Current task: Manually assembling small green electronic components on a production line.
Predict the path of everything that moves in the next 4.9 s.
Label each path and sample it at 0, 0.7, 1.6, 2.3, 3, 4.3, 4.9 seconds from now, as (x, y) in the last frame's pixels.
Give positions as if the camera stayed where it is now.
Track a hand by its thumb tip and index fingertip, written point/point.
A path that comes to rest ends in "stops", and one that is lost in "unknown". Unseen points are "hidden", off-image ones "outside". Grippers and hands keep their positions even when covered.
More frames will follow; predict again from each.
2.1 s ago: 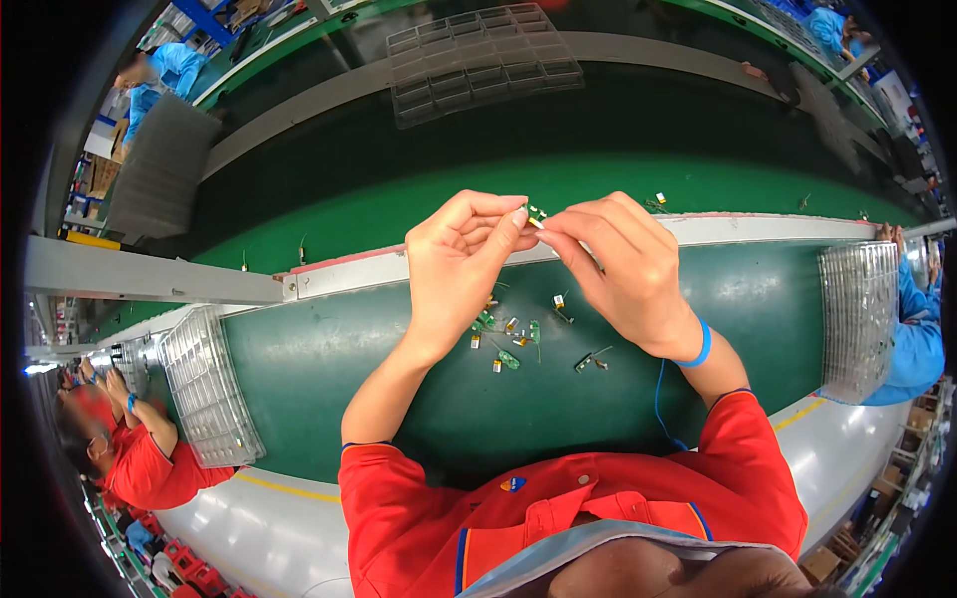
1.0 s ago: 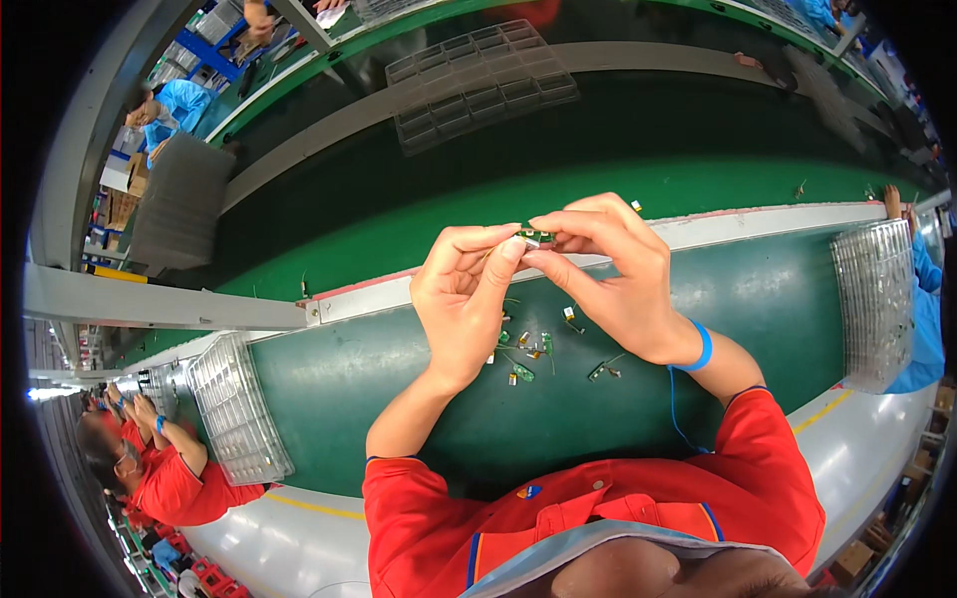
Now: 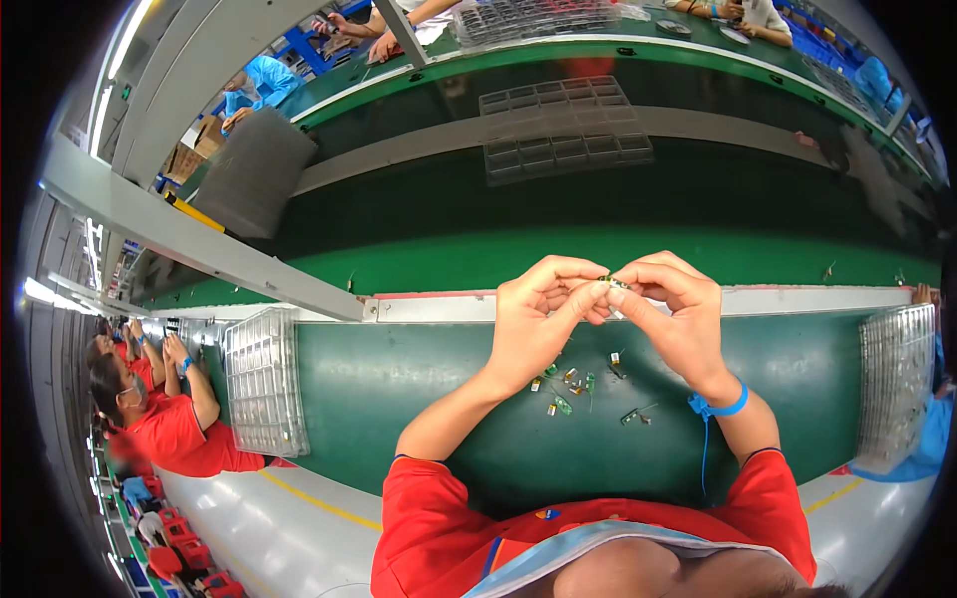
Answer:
small green circuit board with battery: (613, 284) (610, 285) (608, 289) (612, 274) (612, 271) (430, 253) (430, 253)
small green circuit board with battery: hidden hidden hidden hidden hidden (552, 277) (572, 270)
left hand: (597, 286)/(599, 272) (563, 270)/(559, 270) (580, 281)/(567, 279) (593, 281)/(596, 267) (596, 277)/(594, 266) (557, 290)/(561, 272) (552, 279)/(543, 266)
right hand: (617, 295)/(617, 277) (614, 298)/(616, 281) (608, 307)/(608, 293) (609, 287)/(606, 277) (605, 285)/(606, 272) (612, 263)/(613, 249) (609, 264)/(609, 253)

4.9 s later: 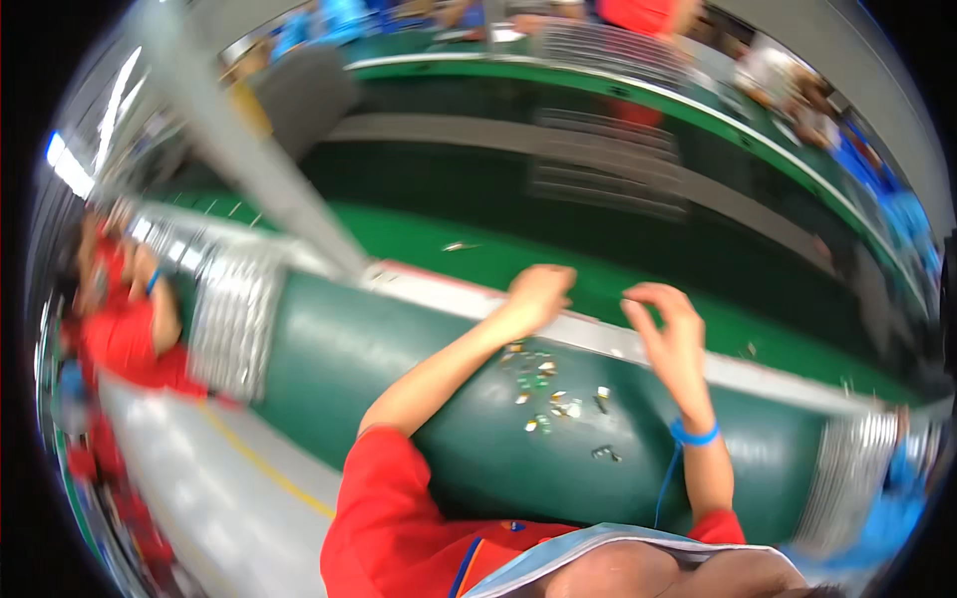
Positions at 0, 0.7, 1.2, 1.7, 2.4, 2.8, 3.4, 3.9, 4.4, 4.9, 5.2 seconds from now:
small green circuit board with battery: (589, 305) (614, 310) (625, 281) (630, 310) (616, 298) (607, 288) (622, 299) (625, 290) (635, 299) stops
left hand: (567, 302)/(563, 287) (642, 291)/(641, 285) (642, 275)/(649, 264) (657, 301)/(670, 252) (617, 291)/(624, 281) (621, 282)/(624, 277) (610, 292)/(612, 290) (609, 288)/(616, 281) (611, 302)/(616, 289) stops
right hand: (637, 306)/(639, 296) (656, 301)/(654, 284) (664, 277)/(669, 259) (683, 282)/(681, 265) (652, 323)/(668, 294) (640, 303)/(643, 297) (637, 316)/(642, 310) (629, 310)/(629, 303) (627, 319)/(632, 310) (628, 315)/(639, 295) (625, 314)/(634, 298)

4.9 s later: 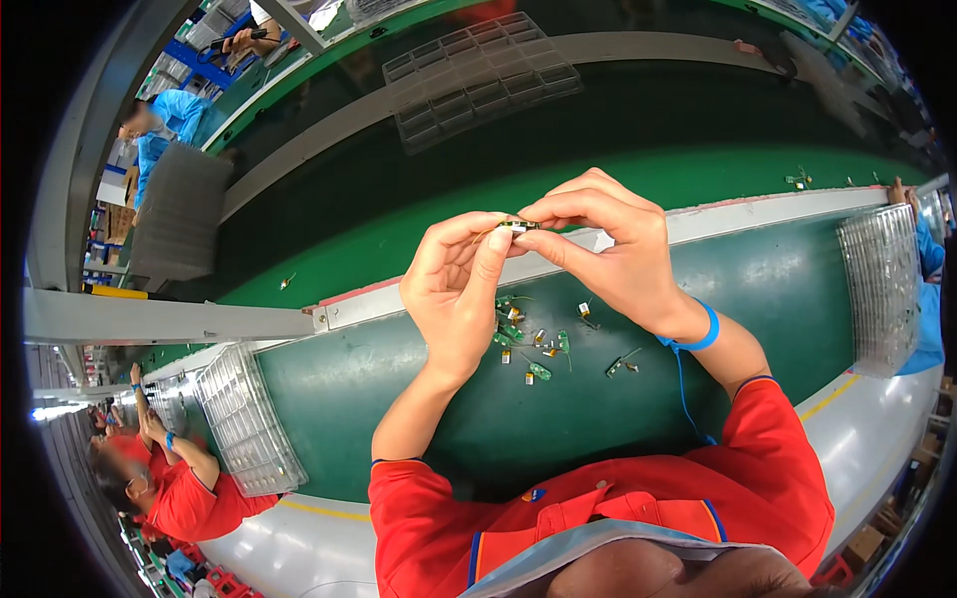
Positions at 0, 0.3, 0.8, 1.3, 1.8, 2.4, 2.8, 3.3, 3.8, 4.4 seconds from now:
small green circuit board with battery: (517, 226) (513, 227) (515, 238) (441, 249) (372, 261) stops
small green circuit board with battery: (640, 230) (640, 230) (640, 230) (640, 230) (536, 213) (531, 211) (534, 210) (554, 203) (567, 206) (569, 214)
left hand: (502, 237)/(494, 215) (502, 239)/(494, 219) (520, 243)/(509, 225) (459, 209)/(454, 188) (528, 222)/(523, 213) (526, 213)/(529, 204) (531, 205)/(532, 198) (539, 209)/(541, 195) (553, 228)/(548, 200) (545, 237)/(540, 219)
right hand: (534, 240)/(530, 214) (530, 240)/(526, 221) (537, 250)/(530, 233) (577, 197)/(573, 173) (561, 220)/(558, 206) (556, 211)/(546, 198) (562, 218)/(555, 207) (572, 220)/(569, 209) (579, 221)/(576, 215) (576, 233)/(577, 201)

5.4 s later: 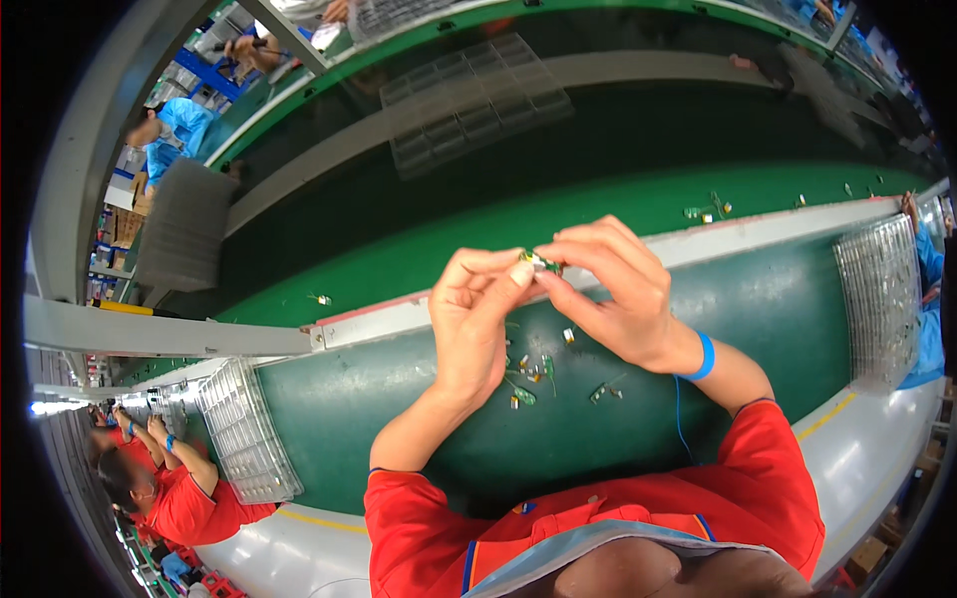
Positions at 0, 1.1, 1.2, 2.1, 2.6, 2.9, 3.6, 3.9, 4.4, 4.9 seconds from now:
small green circuit board with battery: (538, 263) hidden hidden (324, 286) stops
small green circuit board with battery: (695, 214) (695, 214) (682, 221) (525, 325) (383, 410) (362, 343) (427, 297) (451, 283) (476, 291) (475, 300)
left hand: (519, 272)/(515, 259) (476, 229)/(469, 215) (490, 234)/(484, 221) (534, 277)/(546, 268) (533, 251)/(540, 238) (511, 265)/(520, 261) (504, 248)/(514, 238) (511, 254)/(518, 241) (504, 264)/(516, 244) (503, 269)/(516, 253)
right hand: (551, 273)/(551, 250) (684, 210)/(682, 200) (680, 211)/(677, 203) (557, 263)/(550, 262) (568, 248)/(544, 235) (545, 253)/(521, 244) (548, 256)/(533, 246) (545, 270)/(544, 257) (549, 272)/(548, 260) (560, 286)/(543, 280)

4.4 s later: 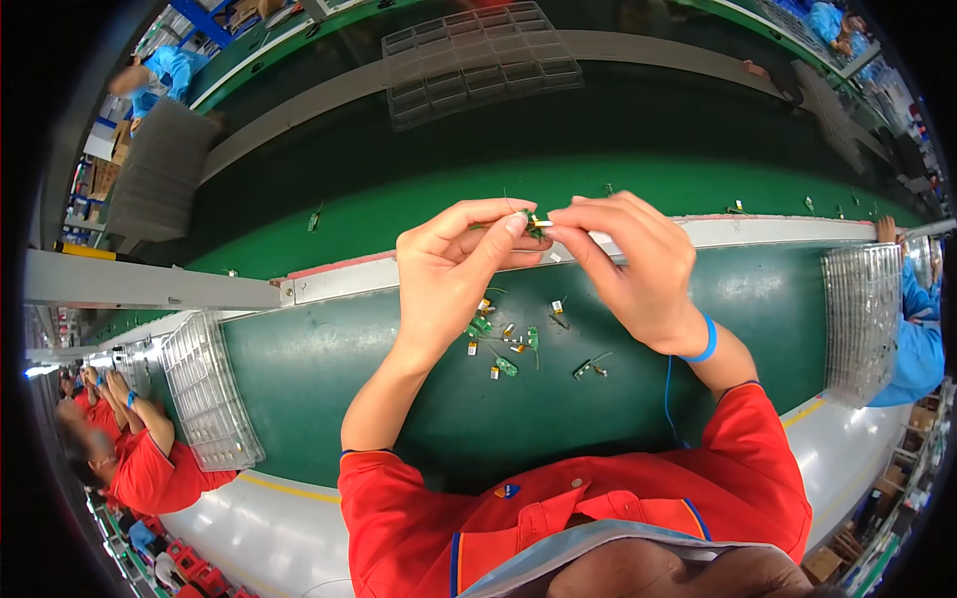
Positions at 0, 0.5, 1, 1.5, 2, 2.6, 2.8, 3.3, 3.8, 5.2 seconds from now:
small green circuit board with battery: (534, 224) (531, 235) (531, 229) (533, 234) (539, 226) (548, 238) (555, 231) (560, 230) (561, 226) (327, 241)
small green circuit board with battery: (609, 190) (609, 190) (609, 190) (609, 190) (609, 190) (609, 190) (609, 190) (609, 190) (609, 190) (513, 199)
left hand: (512, 218)/(526, 199) (510, 224)/(525, 209) (513, 227)/(523, 209) (512, 235)/(516, 210) (514, 229)/(518, 207) (527, 239)/(532, 222) (533, 237)/(537, 215) (535, 248)/(539, 218) (532, 232)/(533, 208) (495, 196)/(501, 188)
right hand: (558, 233)/(560, 220) (569, 250)/(556, 240) (565, 255)/(564, 240) (567, 246)/(568, 244) (563, 247)/(561, 219) (579, 258)/(574, 245) (567, 253)/(572, 241) (569, 252)/(583, 231) (561, 241)/(567, 222) (531, 204)/(526, 190)

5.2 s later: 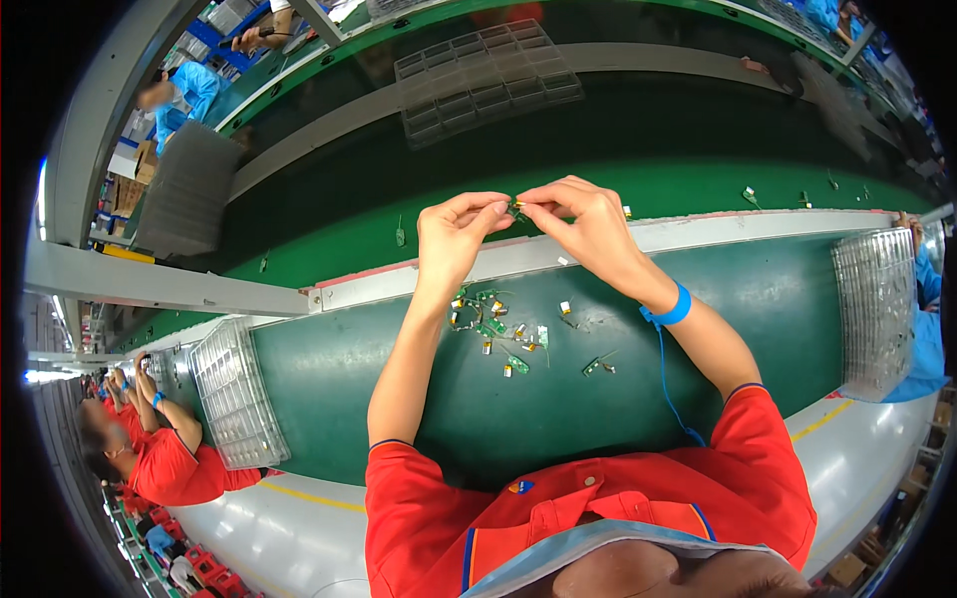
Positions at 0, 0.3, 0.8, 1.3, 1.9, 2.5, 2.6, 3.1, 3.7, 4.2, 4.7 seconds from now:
small green circuit board with battery: (514, 208) (516, 215) (522, 218) (525, 213) (529, 212) (526, 222) (529, 224) (441, 236) (348, 255) stops
small green circuit board with battery: (625, 212) (625, 212) (625, 212) (625, 212) (625, 212) (625, 212) (625, 212) (625, 212) (510, 207) (512, 221) (514, 212)
left hand: (501, 207)/(506, 199) (502, 206)/(507, 199) (509, 214)/(512, 202) (516, 220)/(518, 201) (512, 217)/(512, 201) (513, 222)/(512, 209) (517, 227)/(515, 212) (433, 213)/(425, 200) (506, 213)/(510, 198) (512, 214)/(513, 208) (512, 209)/(515, 201)
right hand: (533, 211)/(527, 200) (540, 231)/(536, 220) (540, 230)/(542, 222) (540, 221)/(541, 214) (534, 227)/(535, 206) (535, 231)/(532, 220) (533, 233)/(531, 220) (561, 209)/(557, 196) (531, 210)/(526, 195) (556, 221)/(540, 209) (539, 218)/(540, 210)

